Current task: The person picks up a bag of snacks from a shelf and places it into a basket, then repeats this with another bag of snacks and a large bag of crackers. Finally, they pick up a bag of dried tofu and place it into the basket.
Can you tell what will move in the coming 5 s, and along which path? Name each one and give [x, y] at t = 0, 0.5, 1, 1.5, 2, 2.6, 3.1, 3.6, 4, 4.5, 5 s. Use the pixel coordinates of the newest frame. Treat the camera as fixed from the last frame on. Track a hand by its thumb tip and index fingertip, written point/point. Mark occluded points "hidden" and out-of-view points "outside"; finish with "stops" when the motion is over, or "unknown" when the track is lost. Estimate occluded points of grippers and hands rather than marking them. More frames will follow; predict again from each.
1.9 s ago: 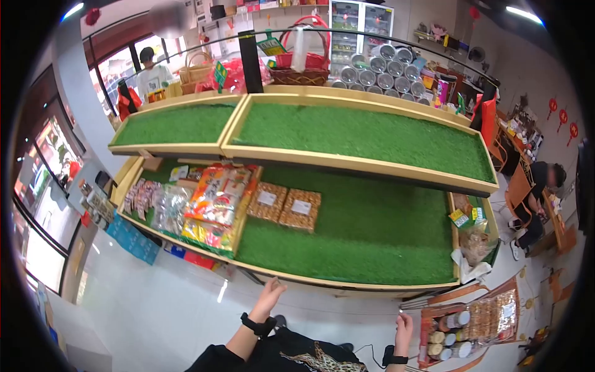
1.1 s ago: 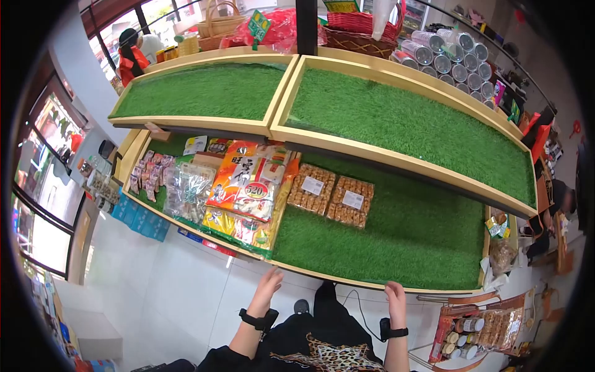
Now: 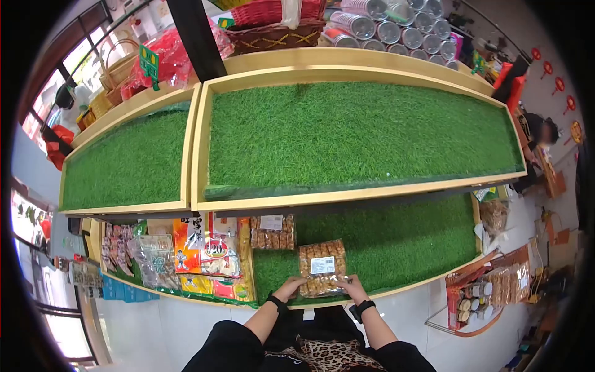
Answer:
clear bag of golden snacks: [323, 268] [324, 305] [376, 334] [437, 361] [454, 363] [491, 339] [497, 310] [526, 292] [528, 282] stops
left hand: [306, 280]/[305, 284] [289, 284]/[302, 287] [346, 321]/[354, 313] [430, 356]/[424, 340] [451, 358]/[446, 348] [490, 331]/[492, 319] [497, 302]/[496, 291] [528, 285]/[529, 273] [524, 274]/[527, 263] [525, 274]/[522, 264] [501, 268]/[494, 257]
right hand: [336, 283]/[345, 278] [349, 329]/[352, 320] [396, 355]/[406, 342] outside/[450, 366] outside [481, 359]/[486, 355] [490, 329]/[489, 330] [519, 309]/[519, 308] [525, 298]/[528, 297] [526, 298]/[525, 298] [524, 297]/[529, 292]

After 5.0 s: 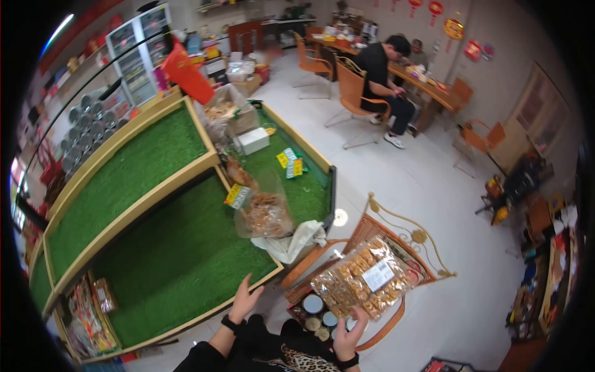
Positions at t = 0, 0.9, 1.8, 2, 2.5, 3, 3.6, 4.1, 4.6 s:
clear bag of golden snacks: [104, 295] [104, 295] [104, 295] [104, 295] [104, 295] [104, 295] [105, 301] [107, 319] [110, 328]
left hand: [261, 288]/[249, 275] [145, 361]/[149, 356] [108, 364]/[110, 363] [102, 350]/[105, 348] [94, 327]/[98, 326] [102, 314]/[110, 315] [100, 314]/[109, 314] [101, 319]/[111, 321] [98, 325]/[105, 320]
right hand: [341, 321]/[354, 310] [183, 353]/[182, 351] [107, 318]/[107, 318] [103, 313]/[103, 313] [110, 312]/[110, 312] [114, 307]/[122, 300] [104, 304]/[111, 304] [109, 320]/[112, 322] [118, 329]/[123, 324]

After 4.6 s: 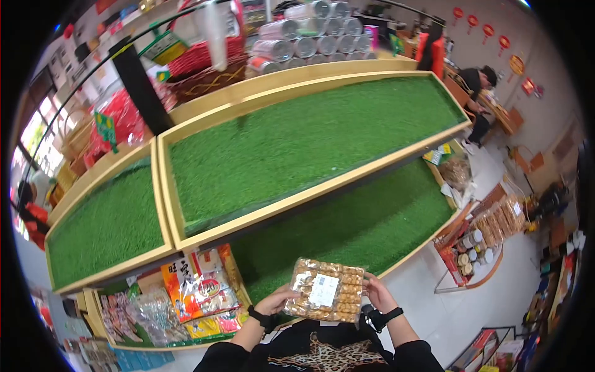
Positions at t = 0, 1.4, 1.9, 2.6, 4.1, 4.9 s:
clear bag of golden snacks: [324, 290] [481, 306] [508, 261] [516, 234] [522, 206] [530, 197]
left hand: [298, 294]/[303, 283] [476, 296]/[473, 286] [500, 252]/[498, 239] [508, 228]/[503, 216] [513, 198]/[509, 195] [505, 196]/[499, 192]
right hand: [370, 280]/[360, 275] [480, 324]/[479, 319] [507, 281]/[507, 279] [514, 254]/[511, 257] [526, 219]/[524, 221] [534, 219]/[536, 217]

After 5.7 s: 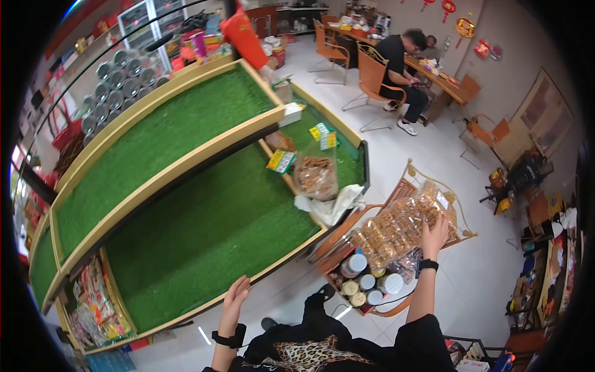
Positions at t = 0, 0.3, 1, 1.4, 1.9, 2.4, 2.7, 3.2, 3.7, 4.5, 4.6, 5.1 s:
large orange and red rice cracker bag: [91, 293] [91, 293] [91, 293] [91, 293] [91, 293] [91, 293] [91, 293] [91, 293] [91, 293] [95, 297] [93, 298] [106, 312]
left hand: [246, 291]/[245, 278] [193, 335]/[191, 321] outside/[141, 367] [129, 371]/[123, 367] [121, 367]/[119, 366] outside unknown
right hand: [426, 223]/[441, 213] [379, 267]/[387, 260] [205, 288]/[204, 283] [138, 275]/[137, 275] [114, 305]/[115, 307] [102, 324]/[104, 324] [102, 339]/[103, 339] [96, 326]/[97, 326] [93, 313]/[94, 313] [107, 310]/[111, 305] [103, 310]/[107, 305] [128, 336]/[139, 337]

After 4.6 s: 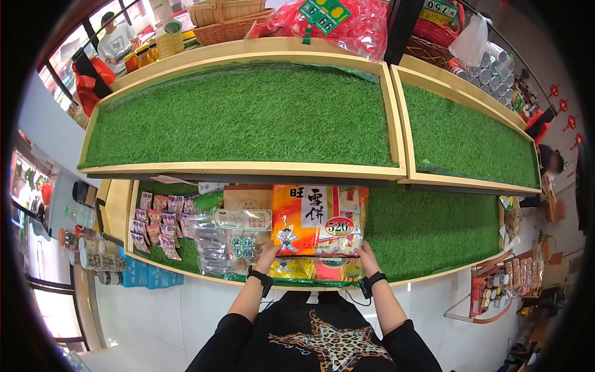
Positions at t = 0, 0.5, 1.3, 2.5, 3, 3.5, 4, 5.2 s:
large orange and red rice cracker bag: [317, 218] [317, 243] [345, 258] [471, 353] [483, 344] [504, 325] [503, 326] [511, 342]
left hand: [279, 245]/[279, 242] [281, 279]/[284, 279] [303, 272]/[304, 266] [457, 353]/[462, 342] [475, 335]/[479, 326] [501, 305]/[504, 300] [504, 307]/[505, 304] [518, 322]/[519, 320]
right hand: [356, 248]/[355, 241] [346, 287]/[350, 289] [368, 302]/[371, 295] outside outside [477, 354]/[483, 353] [484, 351]/[487, 351] [493, 357]/[494, 358]

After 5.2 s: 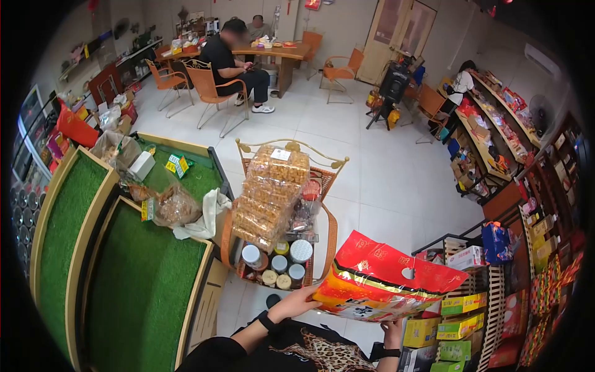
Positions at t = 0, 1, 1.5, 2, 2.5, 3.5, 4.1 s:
large orange and red rice cracker bag: [383, 281] [310, 203] [306, 205] [310, 200] [311, 197] [311, 197] hidden
left hand: [320, 304]/[324, 286] [298, 227]/[291, 222] [297, 226]/[287, 221] [301, 233]/[282, 232] [288, 273]/[266, 275] outside unknown
right hand: [384, 320]/[393, 309] [346, 215]/[345, 206] [340, 215]/[338, 204] [344, 208]/[348, 193] [347, 212]/[354, 202] [231, 369]/[228, 365] [152, 371]/outside

